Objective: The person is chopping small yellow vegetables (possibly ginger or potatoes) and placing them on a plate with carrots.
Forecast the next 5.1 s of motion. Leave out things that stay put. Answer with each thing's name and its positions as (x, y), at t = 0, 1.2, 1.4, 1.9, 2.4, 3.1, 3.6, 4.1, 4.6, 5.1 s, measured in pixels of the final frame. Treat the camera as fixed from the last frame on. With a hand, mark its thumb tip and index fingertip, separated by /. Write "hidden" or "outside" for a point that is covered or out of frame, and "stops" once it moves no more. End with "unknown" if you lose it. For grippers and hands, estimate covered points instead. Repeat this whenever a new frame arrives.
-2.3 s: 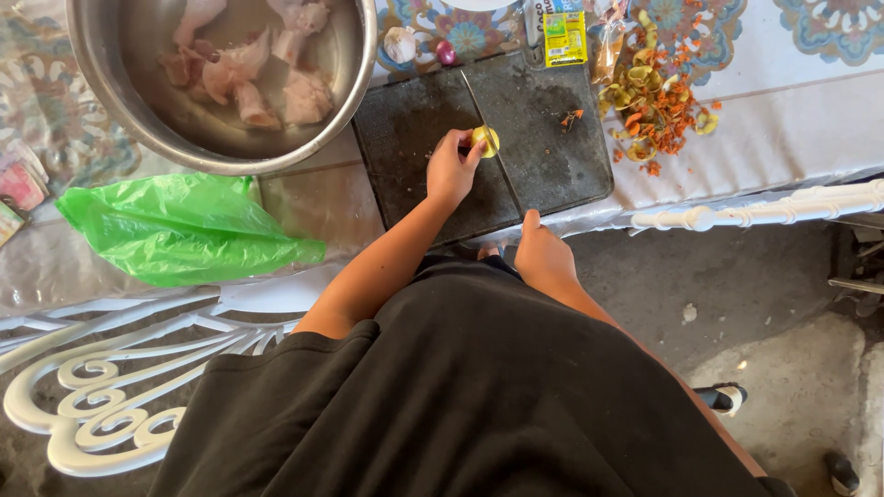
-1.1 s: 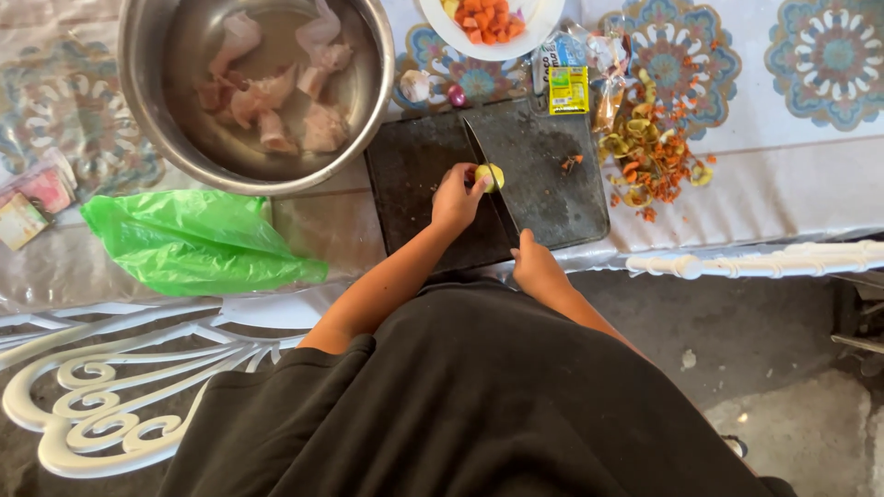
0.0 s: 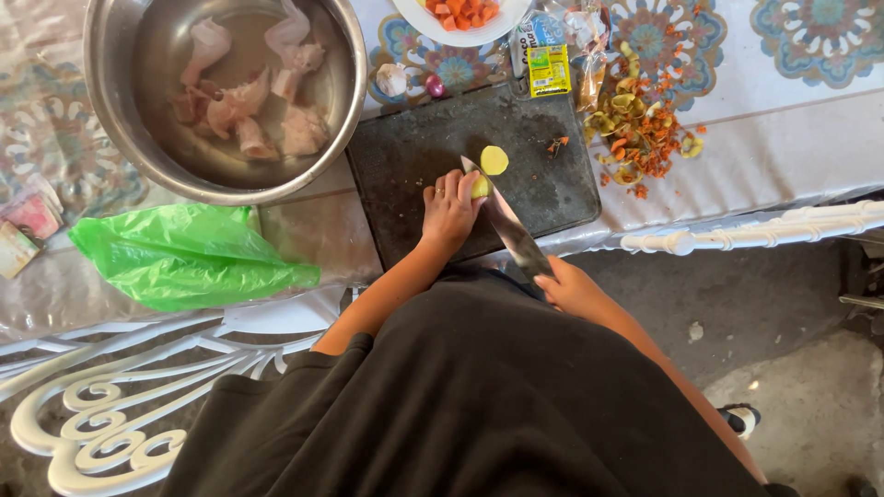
kitchen knife with black handle: (517, 239) (517, 210) (502, 193) (497, 196) (500, 197) (502, 201) (562, 253) (479, 199) stops
peeled yellow potato: (485, 174) (472, 162) (473, 161) (471, 160) (475, 164) (477, 169) (477, 160) (459, 163) (464, 157) (468, 158)
left hand: (482, 199)/(474, 172) (470, 175)/(471, 149) (477, 177)/(462, 154) (470, 177)/(496, 115) (467, 169)/(482, 157) (470, 176)/(488, 167) (472, 175)/(482, 152) (441, 185)/(430, 115) (445, 176)/(459, 162) (444, 179)/(460, 165)
right hand: (535, 279)/(531, 272) (535, 252)/(540, 245) (522, 246)/(527, 236) (518, 245)/(525, 236) (519, 246)/(525, 239) (512, 252)/(527, 240) (588, 302)/(596, 302) (505, 250)/(512, 247) (512, 240)/(518, 235) (515, 241)/(512, 228)

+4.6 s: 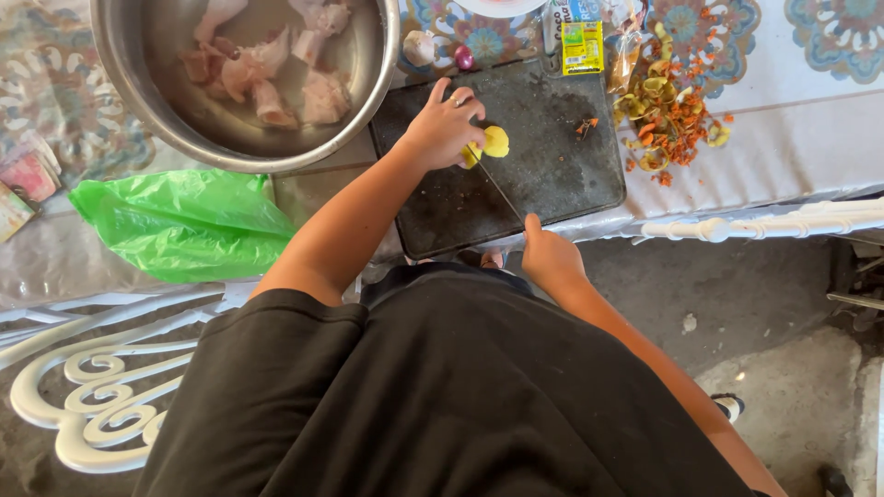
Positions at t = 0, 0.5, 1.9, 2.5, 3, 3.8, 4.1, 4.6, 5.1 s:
kitchen knife with black handle: (497, 186) (497, 186) (531, 190) (507, 179) (530, 201) (503, 190) (493, 189) (483, 184) (475, 176)
peeled yellow potato: (482, 146) (485, 148) (481, 153) (466, 157) (455, 155) (464, 164) (461, 166) (459, 166) (457, 159)
left hand: (462, 165)/(478, 152) (460, 168)/(477, 155) (471, 173)/(467, 154) (471, 179)/(476, 126) (461, 154)/(469, 129) (474, 195)/(454, 144) (459, 191)/(441, 147) (465, 190)/(450, 140) (461, 184)/(450, 139)
right hand: (527, 235)/(534, 229) (530, 235)/(527, 222) (552, 239)/(558, 236) (524, 231)/(534, 228) (537, 251)/(545, 251) (527, 243)/(535, 238) (514, 244)/(521, 239) (498, 238)/(504, 232) (485, 230)/(491, 224)

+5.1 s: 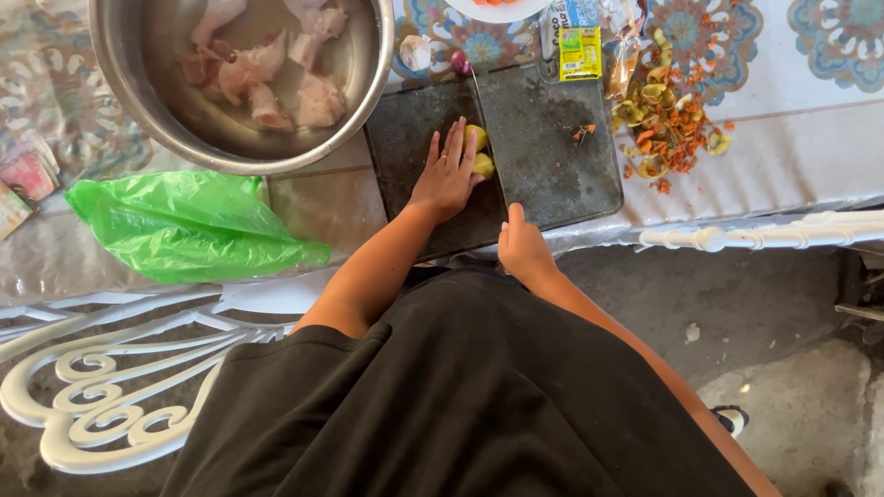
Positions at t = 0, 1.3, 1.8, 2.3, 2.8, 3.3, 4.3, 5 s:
kitchen knife with black handle: (496, 168) (504, 166) (498, 167) (497, 164) (498, 166) (499, 164) (490, 169) (519, 171)
right hand: (505, 224)/(511, 217) (513, 224)/(520, 223) (509, 230)/(516, 231) (507, 225)/(517, 230) (508, 221)/(519, 224) (513, 223)/(523, 223) (502, 221)/(512, 226) (524, 212)/(531, 219)

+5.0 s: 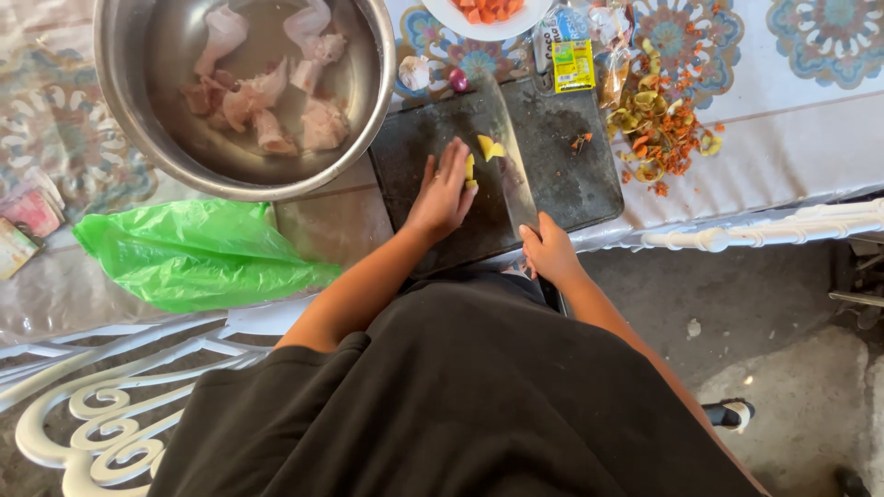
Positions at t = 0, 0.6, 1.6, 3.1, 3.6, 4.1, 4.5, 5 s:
kitchen knife with black handle: (515, 186) (495, 193) (559, 200) outside outside (546, 8) outside (583, 59)
peeled yellow potato: (478, 160) (498, 157) (474, 163) outside outside outside stops
small yellow potato chunk: hidden hidden (457, 190) (457, 190) (457, 190) (457, 190) (467, 96) outside
left hand: (472, 187)/(462, 145) (458, 132)/(491, 139) (481, 171)/(468, 122) outside outside (495, 111)/(482, 76) (481, 129)/(468, 122) outside
right hand: (522, 227)/(529, 233) (511, 220)/(502, 216) (571, 233)/(580, 243) outside/(510, 8) outside (562, 27)/(566, 26) (564, 16)/(572, 18) (590, 81)/(592, 92)

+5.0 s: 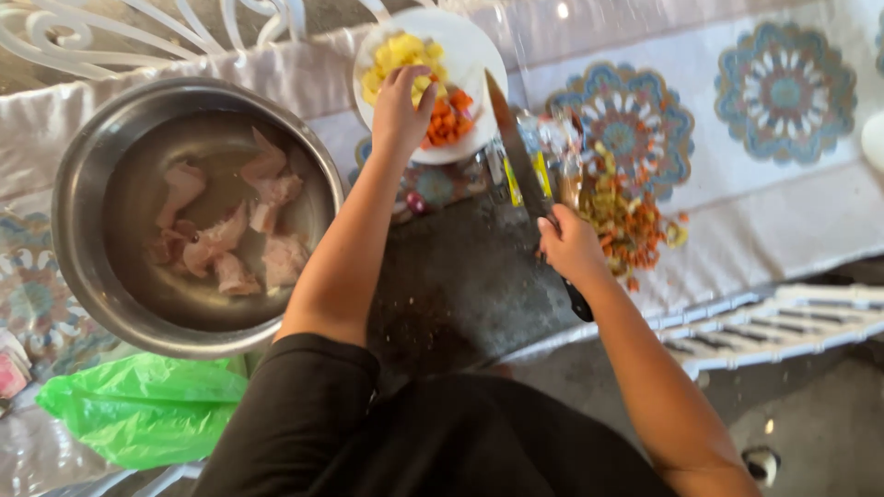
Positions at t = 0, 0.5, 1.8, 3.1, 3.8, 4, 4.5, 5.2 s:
kitchen knife with black handle: (530, 186) (532, 312) (449, 350) stops
yellow seasoning sachet: (530, 179) (530, 179) (423, 142) (394, 70) stops
blue and white coconut milk pouch: (500, 159) (500, 159) (500, 159) (476, 183) (487, 127) (464, 72) (452, 53) (451, 61)
clear bag of spice powder: (566, 163) (566, 163) (566, 163) (566, 163) (564, 217) (566, 214) (563, 218) (574, 182)
left hand: (436, 89)/(428, 76) (499, 281)/(491, 272) (387, 301)/(387, 301) (401, 314)/(386, 299) (471, 128)/(465, 122) (446, 74)/(442, 67) (440, 31)/(434, 22) (455, 100)/(449, 97)
right hand: (539, 221)/(543, 228) (545, 350)/(549, 344) (434, 135)/(438, 132) (484, 179)/(483, 160) (561, 105)/(544, 116) (588, 99)/(570, 115) (555, 132)/(543, 144) (569, 174)/(580, 180)

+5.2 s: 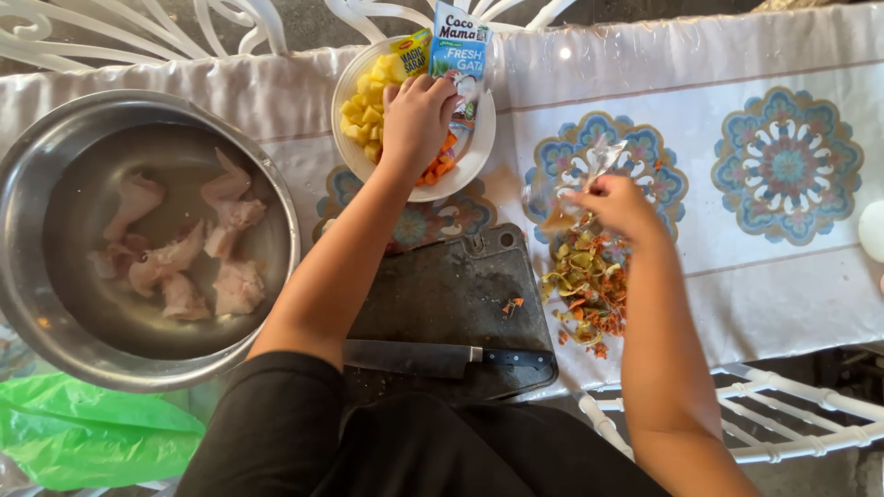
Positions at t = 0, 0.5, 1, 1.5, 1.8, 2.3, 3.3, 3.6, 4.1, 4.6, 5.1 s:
kitchen knife with black handle: (439, 360) (439, 360) (439, 360) (439, 360) (439, 360) (439, 360) (439, 360) (439, 360) (410, 346) (439, 347) (418, 378)
blue and white coconut milk pouch: (459, 58) (436, 72) (436, 72) (436, 72) (436, 72) (436, 72) (436, 72) (436, 72) (436, 72) hidden hidden
clear bag of spice powder: (573, 200) (476, 139) (450, 144) (442, 140) (432, 143) (438, 144) (425, 155) (425, 155) (425, 155) hidden hidden
small red onion: (366, 234) (366, 234) (366, 234) (366, 234) (366, 234) hidden hidden (310, 313) (342, 319) (376, 311) (390, 307)
left hand: (457, 100)/(451, 96) (379, 206)/(373, 205) (375, 238)/(368, 236) (405, 179)/(399, 176) (430, 165)/(427, 158) (345, 183)/(355, 181) (292, 388)/(289, 378) (272, 395)/(289, 371) (315, 347)/(331, 327) (375, 347)/(351, 326) (382, 335)/(377, 317)
right hand: (568, 193)/(579, 201) (498, 105)/(504, 118) (480, 121)/(480, 138) (456, 125)/(475, 138) (444, 170)/(445, 132) (465, 134)/(466, 134) (323, 227)/(317, 200) (289, 367)/(287, 339) (464, 351)/(464, 328) (453, 394)/(467, 395) (421, 424)/(432, 431)

